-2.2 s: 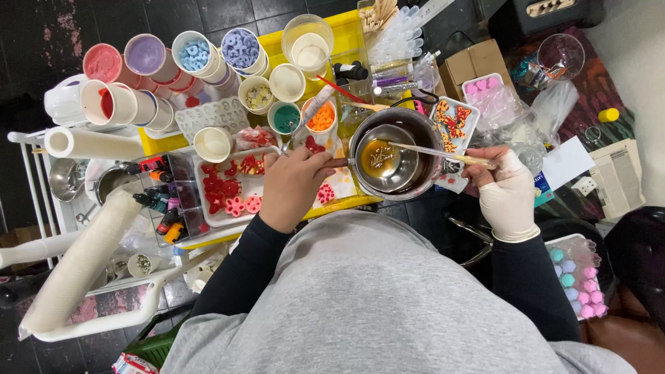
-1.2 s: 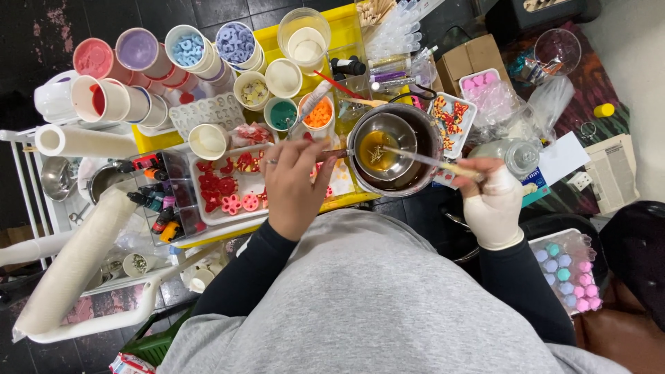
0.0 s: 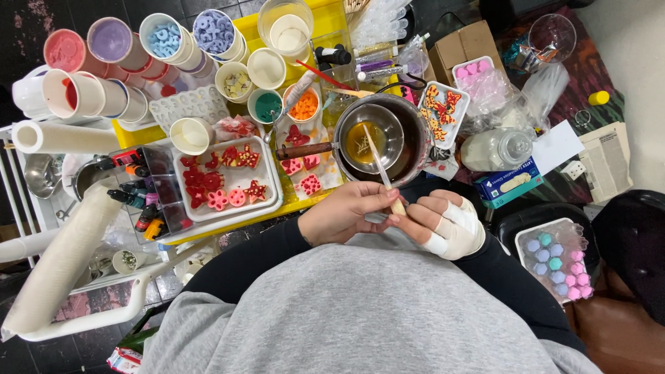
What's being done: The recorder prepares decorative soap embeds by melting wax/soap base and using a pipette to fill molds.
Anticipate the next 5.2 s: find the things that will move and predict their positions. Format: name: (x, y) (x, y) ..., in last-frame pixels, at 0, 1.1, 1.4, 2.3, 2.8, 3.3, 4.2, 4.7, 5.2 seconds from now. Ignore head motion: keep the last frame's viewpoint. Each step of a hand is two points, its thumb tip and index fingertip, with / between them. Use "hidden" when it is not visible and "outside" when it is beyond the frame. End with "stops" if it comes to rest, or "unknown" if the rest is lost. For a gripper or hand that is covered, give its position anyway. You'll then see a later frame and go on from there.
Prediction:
left hand: (392, 189)/(397, 206) (388, 191)/(399, 196) (386, 190)/(398, 198) (384, 181)/(397, 183) (385, 170)/(399, 175) (381, 157)/(392, 160) (372, 145)/(384, 146) (372, 143)/(383, 146) (368, 140)/(382, 143)
right hand: (397, 217)/(393, 214) (394, 218)/(383, 211) (391, 219)/(381, 215) (389, 232)/(387, 227) (385, 236)/(394, 229) (387, 239)/(397, 230) (389, 230)/(391, 220) (391, 229)/(395, 223) (391, 238)/(394, 229)

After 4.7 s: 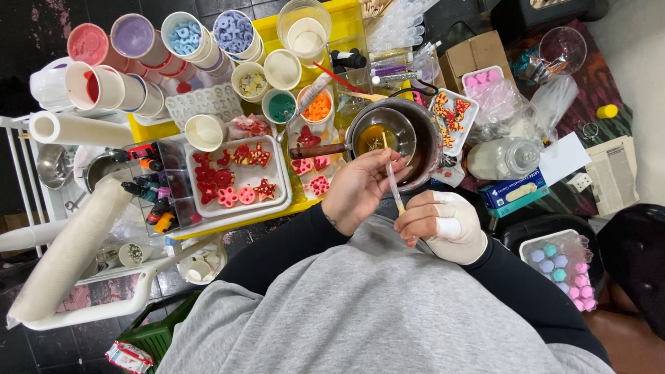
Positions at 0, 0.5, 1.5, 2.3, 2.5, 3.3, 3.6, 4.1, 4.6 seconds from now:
wax-coated plastic pipette: (393, 182) (392, 183) (396, 186) (398, 190) (398, 188) (377, 174) (370, 186) (375, 176) (376, 177)
left hand: (383, 151)/(394, 155) (379, 147)/(392, 152) (397, 168)/(397, 181) (395, 159)/(398, 171) (394, 155)/(398, 167) (376, 168)/(389, 179) (371, 183)/(381, 196) stops
right hand: (399, 238)/(404, 232) (398, 247)/(403, 238) (401, 240)/(407, 230) (403, 244)/(408, 234) (402, 243)/(405, 234) (422, 180)/(416, 173) (385, 171)/(362, 172) (383, 162)/(372, 169) (388, 155)/(372, 157)

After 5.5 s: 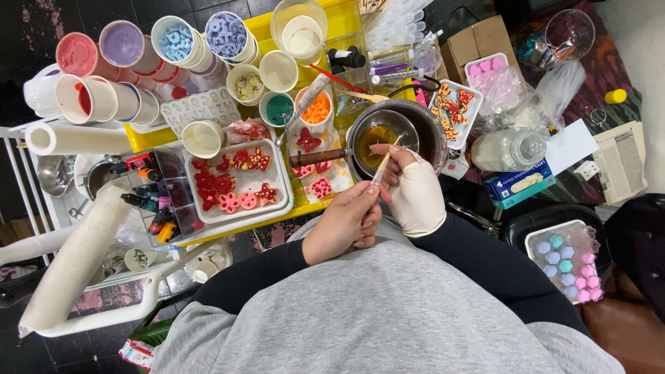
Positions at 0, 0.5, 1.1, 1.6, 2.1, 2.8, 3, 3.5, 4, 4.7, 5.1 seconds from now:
wax-coated plastic pipette: (376, 180) (375, 179) (365, 183) (350, 179) (359, 185) (366, 194) (364, 197) (253, 215) (290, 183) (298, 152) (296, 153)
long thin metal stirring spoon: hidden hidden hidden hidden hidden hidden hidden (232, 201) (232, 201) (232, 201) (231, 178)
left hand: (374, 187)/(386, 203) (371, 187)/(387, 201) (362, 186)/(382, 198) (350, 184)/(371, 191) (355, 195)/(368, 186) (358, 208)/(367, 195) (359, 210)/(370, 199) (255, 219)/(257, 215) (295, 189)/(288, 193) (300, 159)/(300, 158) (299, 160)/(297, 162)
right hand: (395, 149)/(375, 151) (395, 147)/(376, 146) (387, 163)/(373, 152) (392, 166)/(399, 169) (391, 175)/(391, 163) (398, 167)/(399, 167) (394, 168)/(395, 170) (391, 166)/(383, 161) (395, 157)/(386, 158) (393, 170)/(387, 171) (399, 168)/(390, 168)

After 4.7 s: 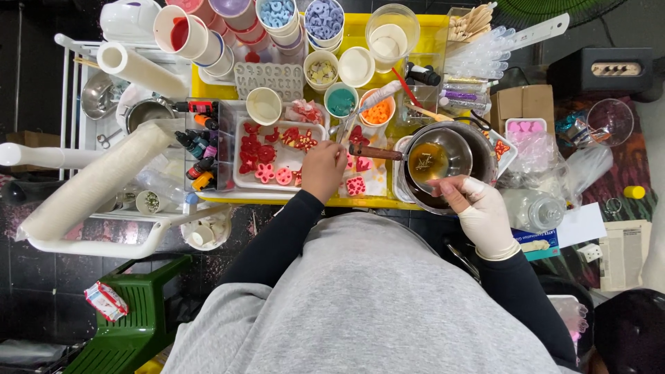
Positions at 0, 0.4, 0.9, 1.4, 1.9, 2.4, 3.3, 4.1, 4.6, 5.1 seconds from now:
wax-coated plastic pipette: (343, 145) (342, 146) (350, 148) (300, 180) (364, 186) (325, 197) hidden hidden hidden hidden
long thin metal stirring spoon: (335, 143) (339, 142) (349, 142) (300, 185) hidden (548, 185) (568, 196) (558, 187) (555, 188) (544, 181)
left hand: (344, 153)/(343, 152) (343, 154)/(341, 154) (348, 155)/(347, 151) (306, 175)/(310, 180) (357, 200)/(365, 206) (331, 187)/(323, 175) (373, 157)/(371, 139) (383, 170)/(386, 156) stops
right hand: (442, 187)/(433, 187) (448, 187)/(437, 185) (449, 187)/(437, 186) (453, 189)/(443, 191) (385, 165)/(374, 170) (600, 189)/(569, 200) (496, 199)/(492, 203) (505, 190)/(490, 193) (479, 195)/(475, 196) (503, 191)/(494, 193)

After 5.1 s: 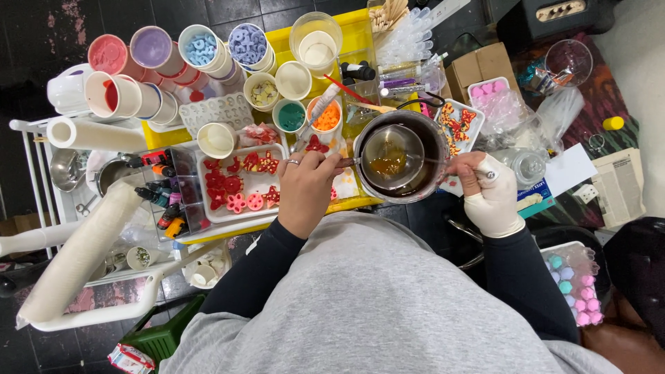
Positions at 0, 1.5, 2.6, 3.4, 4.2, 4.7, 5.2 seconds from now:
long thin metal stirring spoon: (436, 166) (432, 173) (428, 171) (429, 161) (425, 172) (421, 174) (429, 162)
right hand: (458, 166)/(452, 169) (446, 171)/(445, 176) (439, 175)/(440, 178) (443, 167)/(444, 170) (437, 173)/(440, 176) (430, 178)/(430, 176) (446, 163)/(443, 169)

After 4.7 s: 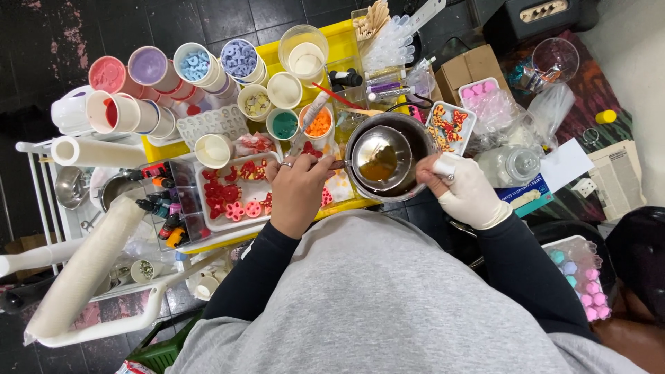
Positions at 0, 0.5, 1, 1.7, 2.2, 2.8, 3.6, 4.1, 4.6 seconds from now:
long thin metal stirring spoon: (412, 171) (419, 160) (422, 160) (413, 180) (407, 178) (414, 170) (403, 182) stops
right hand: (420, 175)/(420, 174) (435, 160)/(432, 166) (439, 158)/(439, 164) (424, 184)/(427, 185) (411, 184)/(411, 184) (426, 171)/(432, 173) (407, 187)/(410, 185) (408, 187)/(413, 185) (403, 190)/(408, 188)

